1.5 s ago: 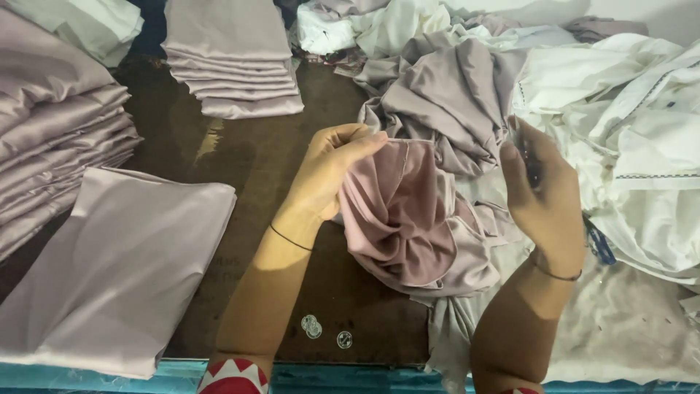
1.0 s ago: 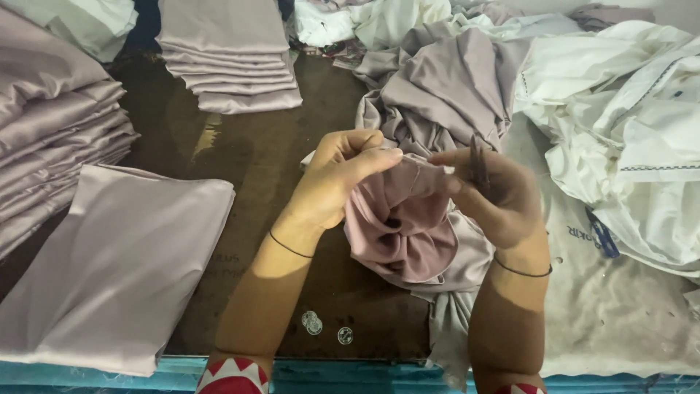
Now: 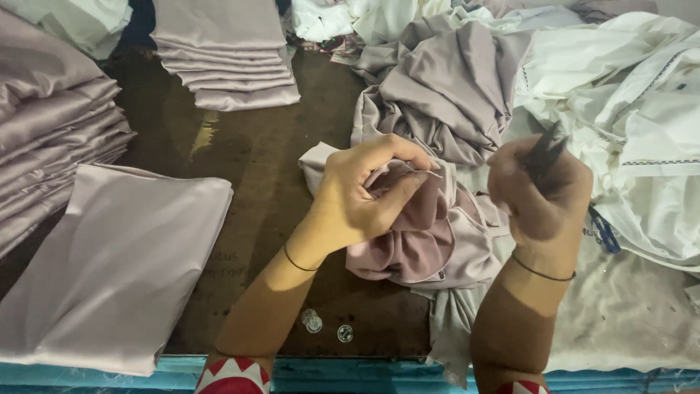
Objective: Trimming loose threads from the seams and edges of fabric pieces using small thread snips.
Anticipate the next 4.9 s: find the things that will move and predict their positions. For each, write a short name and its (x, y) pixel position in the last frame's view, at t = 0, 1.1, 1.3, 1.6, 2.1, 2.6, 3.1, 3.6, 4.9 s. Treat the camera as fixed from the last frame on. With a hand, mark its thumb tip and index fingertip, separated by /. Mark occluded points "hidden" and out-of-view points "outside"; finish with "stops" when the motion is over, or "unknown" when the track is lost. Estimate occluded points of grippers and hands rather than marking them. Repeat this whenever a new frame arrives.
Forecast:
mauve satin fabric piece: (421, 230) (411, 232) (411, 232) (412, 233) (414, 235) (415, 232) (406, 232) (421, 218) (430, 204)
small thread snips: (545, 153) (473, 225) (472, 227) (472, 229) (466, 232) (520, 245) (462, 220) (531, 179) (599, 159)
left hand: (420, 176)/(426, 169) (397, 217)/(389, 222) (401, 221)/(390, 224) (403, 211)/(390, 225) (399, 217)/(393, 227) (397, 194)/(380, 211) (378, 165)/(361, 179) (409, 175)/(409, 161) (387, 157)/(373, 150)
right hand: (503, 161)/(494, 167) (438, 242)/(452, 200) (439, 244)/(451, 202) (439, 247)/(450, 206) (436, 252)/(443, 211) (488, 254)/(490, 224) (420, 216)/(419, 217) (493, 172)/(491, 178) (577, 143)/(585, 147)

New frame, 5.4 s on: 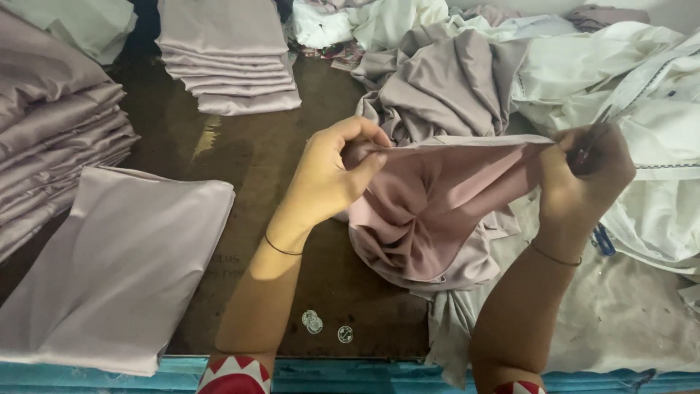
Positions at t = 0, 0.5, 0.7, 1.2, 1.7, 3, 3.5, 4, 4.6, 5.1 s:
mauve satin fabric piece: (429, 208) (427, 212) (425, 211) (414, 213) (415, 215) (465, 212) (455, 201) (449, 202) (431, 198) (415, 199)
small thread snips: (588, 142) (554, 144) (525, 153) (511, 177) (476, 172) (663, 160) (679, 169) (672, 170) (648, 168) (616, 160)
left hand: (380, 157)/(387, 150) (401, 157)/(405, 156) (395, 146)/(391, 153) (379, 139)/(377, 145) (384, 147)/(387, 156) (438, 221)/(429, 204) (377, 161)/(368, 149) (357, 140)/(344, 141) (326, 123)/(316, 125) (318, 118)/(319, 114)
right hand: (562, 150)/(565, 151) (535, 152)/(533, 143) (505, 156)/(495, 147) (484, 166)/(503, 135) (466, 175)/(482, 160) (620, 136)/(625, 143) (630, 149)/(628, 154) (615, 154)/(612, 165) (587, 144)/(594, 157) (556, 165)/(559, 165)

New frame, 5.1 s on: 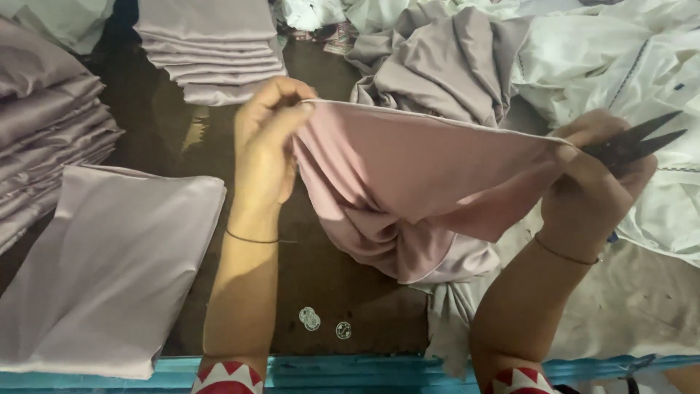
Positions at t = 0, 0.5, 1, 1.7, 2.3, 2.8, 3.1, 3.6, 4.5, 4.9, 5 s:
mauve satin fabric piece: (413, 192) (417, 221) (427, 222) (417, 216) (421, 219) (424, 217) (435, 222) (433, 218) (443, 225) (427, 218) (426, 218)
small thread snips: (626, 147) (553, 159) (541, 165) (510, 154) (495, 147) (509, 181) (518, 149) (533, 143) (536, 144) (490, 163) (485, 164)
left hand: (309, 108)/(309, 104) (386, 160)/(385, 164) (416, 187)/(410, 185) (407, 158)/(387, 175) (389, 142)/(375, 166) (417, 149)/(398, 168) (455, 161)/(431, 160) (445, 155)/(448, 153) (448, 160)/(453, 157) (431, 130)/(439, 136) (432, 130)/(438, 138)
right hand: (561, 153)/(564, 153) (510, 172)/(532, 179) (512, 178)/(521, 183) (483, 160)/(485, 165) (475, 146)/(479, 142) (458, 162)/(462, 158) (478, 149)/(480, 154) (494, 132)/(488, 153) (506, 139)/(504, 158) (475, 160)/(488, 118) (470, 160)/(483, 125)

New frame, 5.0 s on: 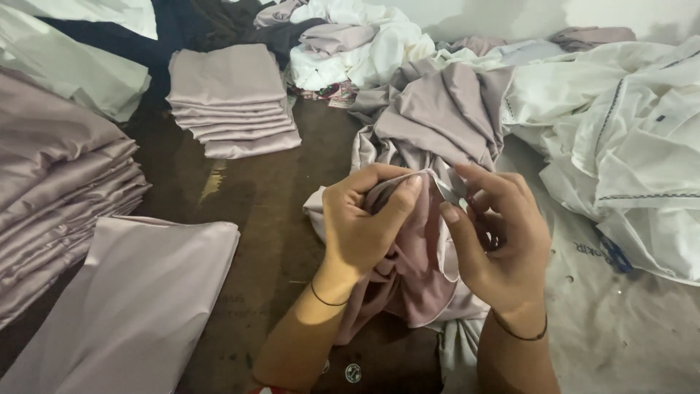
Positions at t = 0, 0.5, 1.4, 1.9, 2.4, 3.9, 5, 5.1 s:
left hand: (412, 179)/(419, 185) (418, 183)/(429, 189) (425, 189)/(432, 183) (428, 189)/(436, 181) (424, 183)/(435, 181) stops
right hand: (451, 203)/(460, 171) (444, 202)/(454, 174) (443, 197)/(460, 176) (449, 200)/(461, 185) (447, 206)/(462, 187) (456, 198)/(468, 184) stops

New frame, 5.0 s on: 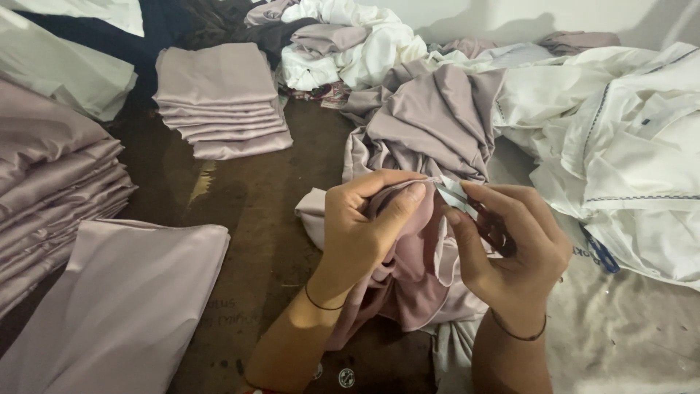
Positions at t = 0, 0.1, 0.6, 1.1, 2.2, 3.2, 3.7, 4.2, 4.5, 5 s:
mauve satin fabric piece: (413, 263) (413, 262) (414, 263) (416, 263) (418, 268) (417, 275) (417, 275) (414, 275) (416, 267) (434, 241)
small thread snips: (470, 208) (470, 208) (468, 208) (468, 208) (485, 216) (469, 224) (460, 221) (461, 220) (510, 208) (623, 177)
left hand: (419, 187)/(432, 187) (422, 189)/(434, 188) (427, 192)/(437, 188) (425, 192)/(435, 189) (429, 197)/(442, 186) (409, 198)/(409, 202) (406, 203)/(405, 205) (406, 198)/(400, 203) (421, 199)/(408, 191) (397, 203)/(358, 207)
right hand: (454, 206)/(466, 192) (454, 205)/(465, 191) (454, 203)/(464, 192) (447, 208)/(462, 192) (444, 216)/(466, 187) (451, 229)/(457, 204) (443, 232)/(452, 210) (443, 236)/(447, 203) (462, 193)/(471, 210) (584, 151)/(579, 169)

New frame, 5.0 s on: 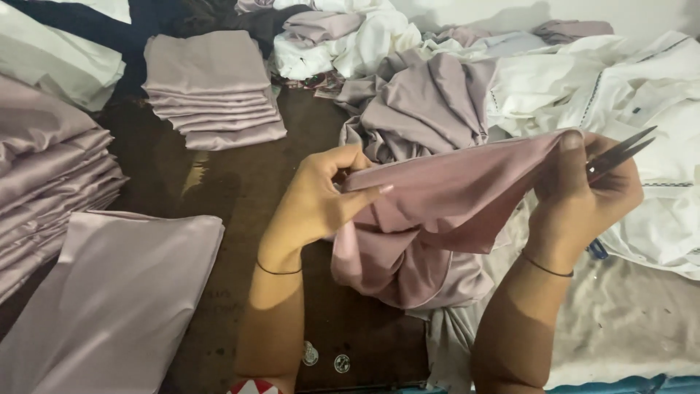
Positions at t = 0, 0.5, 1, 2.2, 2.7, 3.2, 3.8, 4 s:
mauve satin fabric piece: (427, 224) (424, 220) (419, 219) (415, 242) (414, 249) (411, 246) stops
small thread snips: (610, 159) (608, 159) (605, 164) (545, 173) (505, 160) (493, 203) (476, 211) (474, 210)
left hand: (391, 187)/(352, 191) (365, 163)/(327, 183) (353, 152)/(316, 174) (361, 150)/(356, 152) (426, 200)/(432, 195) (419, 190)/(427, 189) (417, 200)/(425, 190) (418, 199)/(426, 188)
right hand: (573, 134)/(568, 152) (571, 133)/(565, 151) (562, 136)/(560, 153) (509, 179)/(510, 185) (474, 160)/(474, 179) (466, 202)/(480, 152) (450, 214)/(473, 181) (448, 215)/(472, 182)

